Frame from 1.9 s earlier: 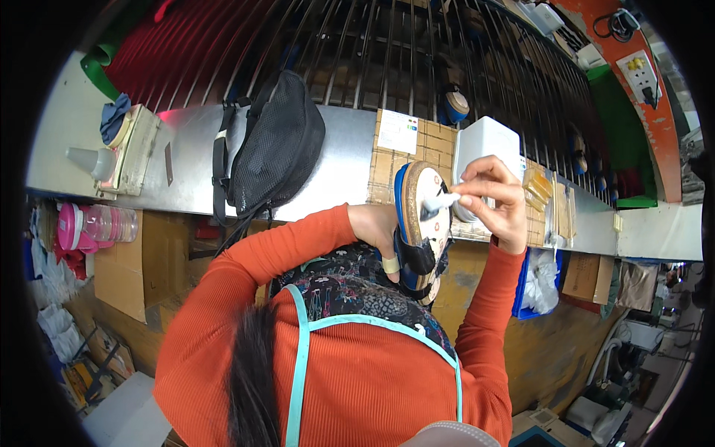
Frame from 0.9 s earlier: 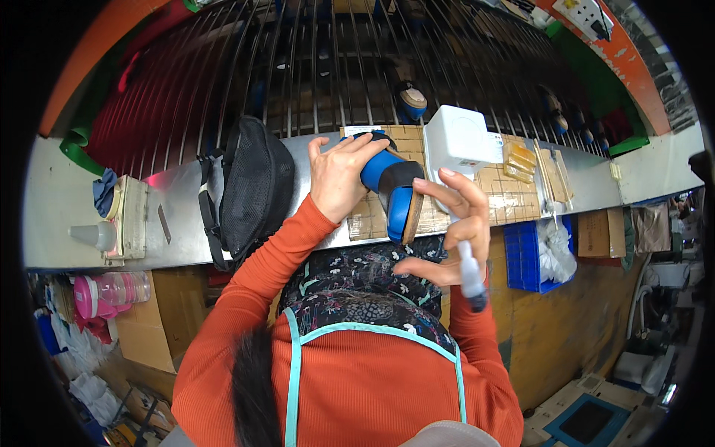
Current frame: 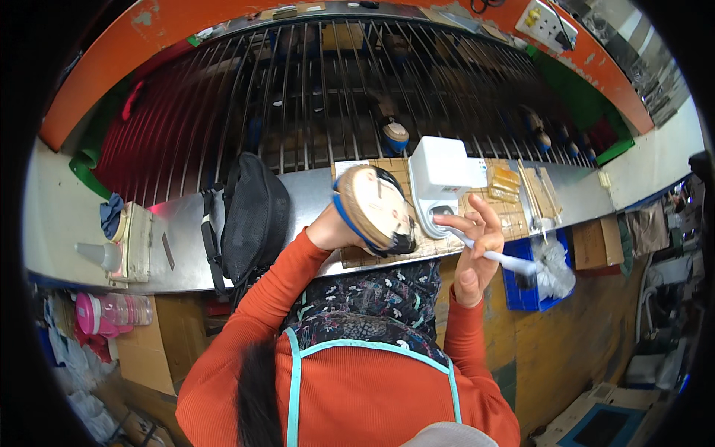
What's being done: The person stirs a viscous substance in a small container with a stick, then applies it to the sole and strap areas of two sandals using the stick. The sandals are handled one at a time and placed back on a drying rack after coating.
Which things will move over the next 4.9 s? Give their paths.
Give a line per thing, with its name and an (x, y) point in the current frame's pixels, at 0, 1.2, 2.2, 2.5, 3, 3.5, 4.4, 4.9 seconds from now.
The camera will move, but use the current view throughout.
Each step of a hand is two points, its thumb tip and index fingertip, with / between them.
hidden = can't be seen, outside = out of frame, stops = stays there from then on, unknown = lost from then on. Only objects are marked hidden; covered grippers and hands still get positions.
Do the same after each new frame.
black-strap cork sandal on blue last: hidden (306, 216) (383, 221) (378, 223) (367, 220) (366, 218) (371, 225) (362, 221)
white glue brush stick: (497, 257) (465, 220) (450, 216) (406, 212) (396, 180) (397, 182) (406, 210) (389, 224)
left hand: (382, 238)/(389, 202) (265, 185)/(335, 181) (357, 197)/(388, 203) (361, 215)/(378, 209) (356, 216)/(369, 207) (352, 208)/(370, 205) (351, 183)/(385, 194) (336, 183)/(368, 190)
right hand: (460, 279)/(470, 251) (462, 222)/(461, 217) (450, 224)/(455, 213) (417, 226)/(422, 211) (409, 197)/(413, 183) (410, 192)/(411, 181) (424, 209)/(421, 196) (401, 234)/(403, 222)

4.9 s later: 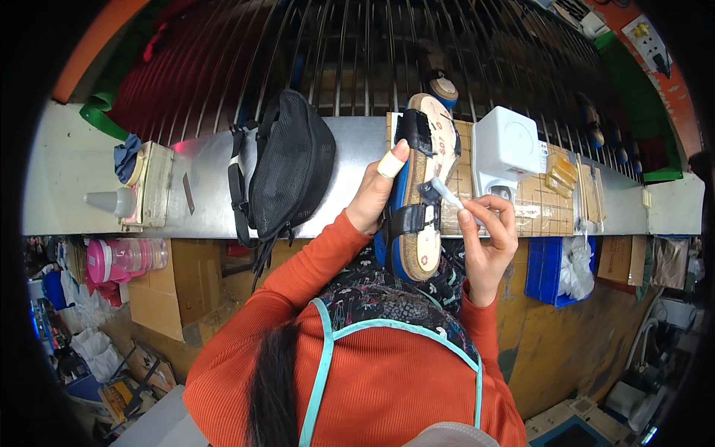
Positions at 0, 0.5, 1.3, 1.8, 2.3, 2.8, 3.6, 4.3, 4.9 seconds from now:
black-strap cork sandal on blue last: (419, 188) (417, 191) (415, 175) (414, 168) (419, 175) (391, 165) (394, 168) (402, 205) (409, 256)
white glue brush stick: (450, 198) (457, 171) (445, 191) (444, 206) (467, 155) (439, 224) (435, 220) (425, 233) (408, 240)
left hand: (399, 140)/(429, 152) (402, 152)/(423, 170) (401, 130)/(425, 146) (400, 117)/(424, 131) (396, 125)/(431, 135) (376, 126)/(396, 134) (382, 122)/(403, 127) (400, 146)/(434, 160) (421, 211)/(459, 256)
right hand: (461, 212)/(466, 199) (465, 196)/(474, 182) (459, 204)/(463, 192) (455, 216)/(458, 204) (477, 175)/(482, 162) (449, 234)/(453, 222) (446, 229)/(450, 216) (441, 229)/(436, 215) (425, 230)/(417, 217)

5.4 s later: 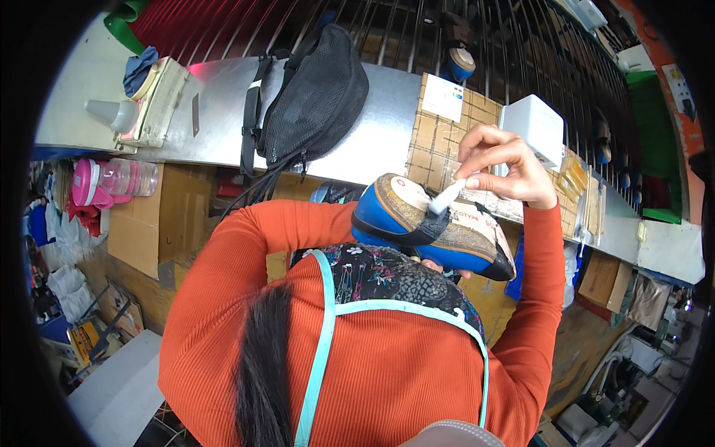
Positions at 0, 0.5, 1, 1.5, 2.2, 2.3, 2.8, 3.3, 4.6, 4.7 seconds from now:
black-strap cork sandal on blue last: (430, 227) (446, 112) (440, 131) (429, 32) (491, 123) (492, 125) (493, 132) (493, 134) (492, 148) (491, 149)
white glue brush stick: (449, 196) (442, 190) (527, 118) (598, 195) (565, 124) (566, 126) (557, 131) (557, 133) (564, 153) (564, 154)
left hand: (428, 180)/(458, 221) (421, 53)/(466, 76) (416, 89)/(455, 103) (427, 64)/outside (493, 113)/(513, 93) (492, 113)/(512, 91) (491, 114)/(513, 101) (487, 117)/(513, 106) (486, 132)/(513, 124) (486, 132)/(513, 125)
right hand: (468, 187)/(461, 174) (461, 198)/(469, 185) (527, 141)/(536, 131) (583, 200)/(590, 191) (561, 146)/(576, 140) (564, 148)/(580, 142) (559, 160)/(571, 151) (556, 161)/(572, 154) (567, 179)/(578, 172) (567, 180)/(578, 174)

